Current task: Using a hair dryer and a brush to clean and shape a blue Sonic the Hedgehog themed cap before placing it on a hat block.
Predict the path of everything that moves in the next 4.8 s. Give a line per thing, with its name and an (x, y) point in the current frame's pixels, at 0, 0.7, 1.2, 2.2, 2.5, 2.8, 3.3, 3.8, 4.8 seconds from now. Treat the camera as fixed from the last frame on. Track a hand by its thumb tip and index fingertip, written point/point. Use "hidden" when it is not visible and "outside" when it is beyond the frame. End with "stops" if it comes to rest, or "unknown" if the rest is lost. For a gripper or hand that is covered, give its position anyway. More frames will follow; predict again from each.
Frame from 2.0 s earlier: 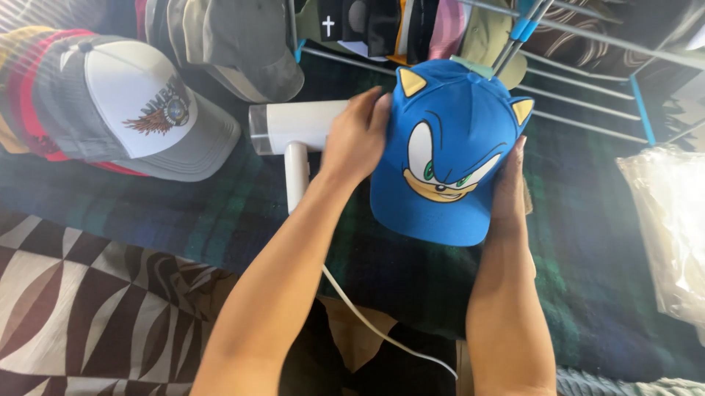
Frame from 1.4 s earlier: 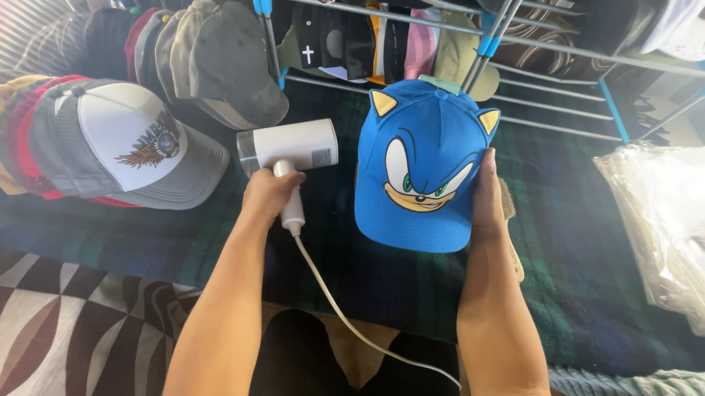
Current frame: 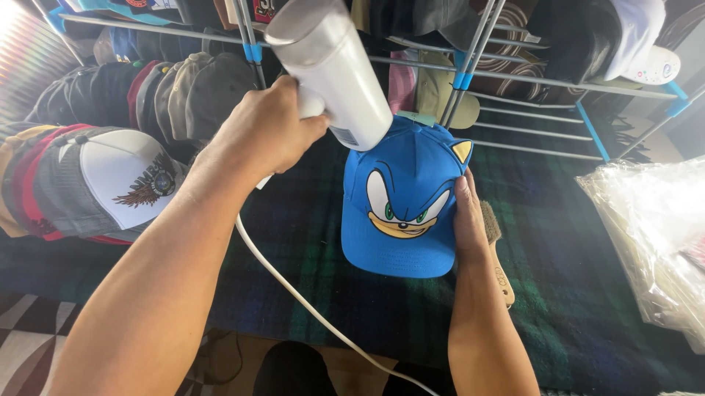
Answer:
white handheld steamer (hair-dryer style): (328, 81) (374, 114) (362, 69) (296, 203) (298, 207) (295, 175) (300, 131) (316, 138) (400, 104)
left hand: (326, 116)/(301, 105) (346, 163)/(319, 150) (347, 91)/(323, 88) (308, 229)/(290, 232) (318, 229)/(298, 233) (308, 206)/(293, 214) (299, 157)/(293, 162) (315, 154)/(307, 168) (367, 150)/(342, 135)
right hand: (461, 176)/(453, 154) (461, 175)/(454, 155) (461, 175)/(451, 151) (446, 176)/(444, 150) (459, 180)/(456, 156) stops

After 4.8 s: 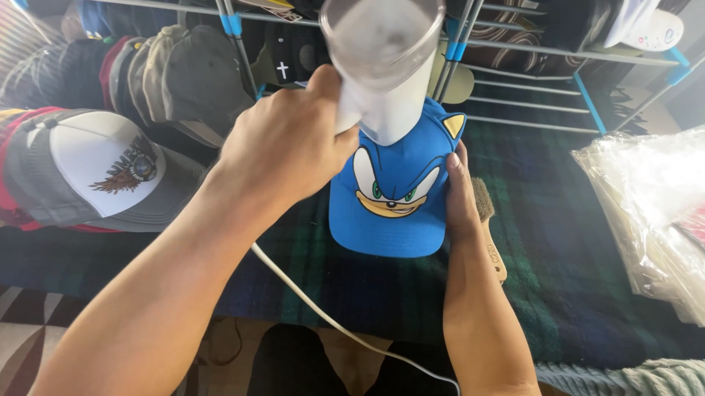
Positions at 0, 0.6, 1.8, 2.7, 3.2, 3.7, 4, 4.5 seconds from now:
white handheld steamer (hair-dryer style): (381, 73) (359, 223) (401, 215) (538, 186) (469, 73) (494, 226) (501, 208) (529, 101)
blue Sonic the Hedgehog cap: (394, 178) (399, 161) (392, 156) (386, 174) stops
left hand: (347, 124)/(321, 107) (310, 231)/(314, 206) (365, 266)/(347, 237) (347, 249)/(313, 220) (377, 241)/(384, 224) (370, 242)/(387, 229) (379, 250)/(392, 231) (381, 250)/(396, 235)
right hand: (451, 154)/(444, 129) (452, 153)/(449, 129) (449, 156)/(445, 135) (495, 227)/(491, 234) (457, 118)/(492, 103) (464, 250)/(488, 263) (486, 249)/(508, 237) (517, 131)/(535, 111)

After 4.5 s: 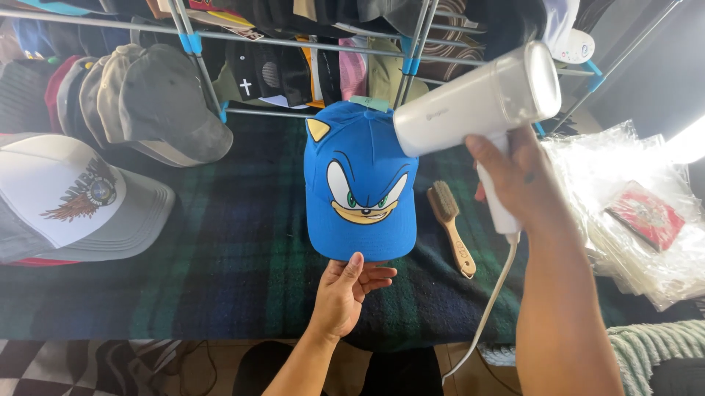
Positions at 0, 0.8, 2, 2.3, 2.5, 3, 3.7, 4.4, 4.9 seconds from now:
white handheld steamer (hair-dryer style): (478, 108) (485, 180) (444, 92) (469, 170) (468, 207) (445, 240) (340, 241) (360, 252) (430, 239)
blue Sonic the Hedgehog cap: (360, 181) (361, 182) (362, 183) (361, 182) (361, 181) (357, 181) (356, 168) (356, 166) (354, 178)
left hand: (357, 254)/(370, 239) (354, 256)/(370, 246) (350, 255)/(351, 231) (347, 255)/(349, 239) (347, 255)/(351, 239) (349, 256)/(351, 236) (360, 259)/(361, 239) stops
right hand: (470, 134)/(483, 116) (473, 217)/(475, 205) (435, 129)/(452, 102) (439, 208)/(451, 211) (440, 230)/(461, 229) (469, 251)/(477, 239) (379, 260)/(381, 241) (411, 274)/(395, 248) (455, 260)/(458, 233)

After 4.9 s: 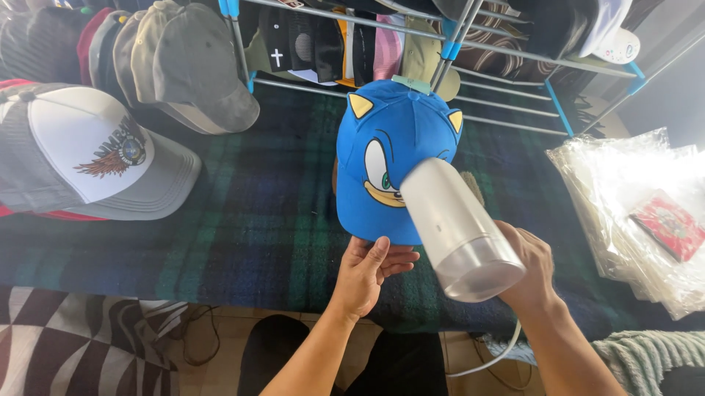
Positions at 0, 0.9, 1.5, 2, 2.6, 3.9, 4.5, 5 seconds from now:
white handheld steamer (hair-dryer style): (458, 229) (311, 196) (524, 143) (502, 206) (503, 131) (414, 201) (282, 144) (516, 190)
left hand: (384, 237)/(387, 224) (381, 255)/(392, 250) (382, 238)/(383, 226) (381, 241)/(383, 228) (385, 238)/(390, 228) (368, 259)/(363, 210) (372, 257)/(356, 211) (368, 247)/(362, 208)
right hand: (482, 252)/(488, 225) (349, 232)/(359, 199) (490, 170)/(487, 196) (481, 218)/(474, 224) (498, 139)/(495, 150) (415, 242)/(423, 212) (309, 184)/(327, 152) (515, 232)/(518, 219)

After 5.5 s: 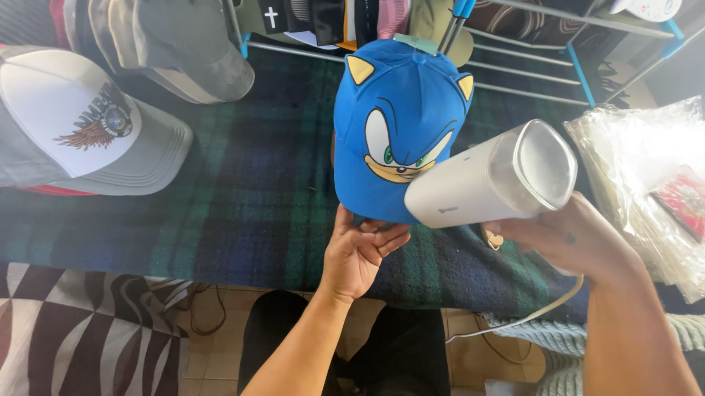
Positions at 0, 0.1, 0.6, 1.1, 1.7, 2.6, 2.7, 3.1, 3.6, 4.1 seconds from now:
white handheld steamer (hair-dryer style): (493, 180) (474, 183) (321, 130) (391, 174) (492, 210) (529, 77) (526, 43) outside (538, 169) (500, 184)
blue Sonic the Hedgehog cap: (399, 132) (397, 131) (407, 119) (402, 101) (398, 132) stops
left hand: (375, 248)/(364, 185) (374, 241)/(360, 184) (377, 242)/(370, 194) (378, 238)/(358, 185) (375, 214)/(371, 186) (375, 213)/(375, 187) (375, 213)/(374, 186) (376, 213)/(376, 188) stops
right hand: (490, 224)/(485, 197) (472, 229)/(487, 219) (345, 182)/(370, 141) (418, 220)/(439, 201) (460, 237)/(474, 213) (493, 123)/(519, 102) (499, 90)/(521, 70) (469, 10)/(501, 3) (504, 198)/(515, 188) (468, 205)/(460, 209)

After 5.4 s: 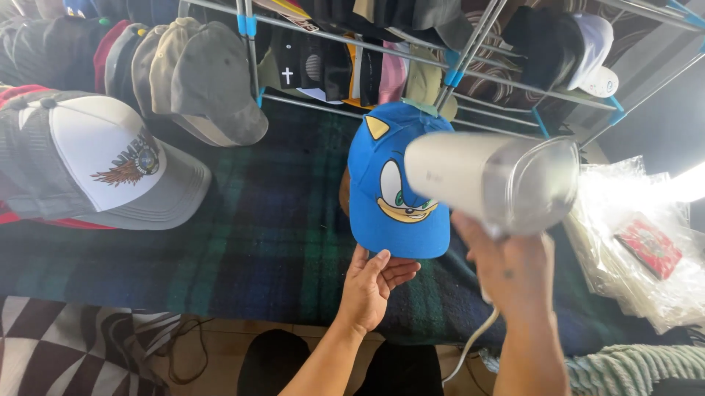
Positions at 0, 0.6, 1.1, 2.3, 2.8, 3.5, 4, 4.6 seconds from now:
white handheld steamer (hair-dryer style): (487, 181) (428, 87) (427, 201) (349, 231) (374, 226) (447, 68) (356, 41) (348, 73)
blue Sonic the Hedgehog cap: (397, 181) (401, 183) (425, 139) (411, 180) (408, 177) (409, 185) stops
left hand: (386, 250)/(387, 230) (387, 251)/(390, 231) (406, 270)/(398, 220) (325, 218)/(324, 210) (349, 200)/(347, 200) (411, 107)/(392, 111) (347, 83)/(320, 63) (358, 126)/(323, 113)
right hand: (461, 218)/(487, 199) (411, 137)/(463, 115) (402, 248)/(416, 251) (476, 163)/(455, 149) (469, 168)/(452, 153) (478, 160)/(452, 148) (475, 162)/(453, 148) (473, 159)/(460, 146)

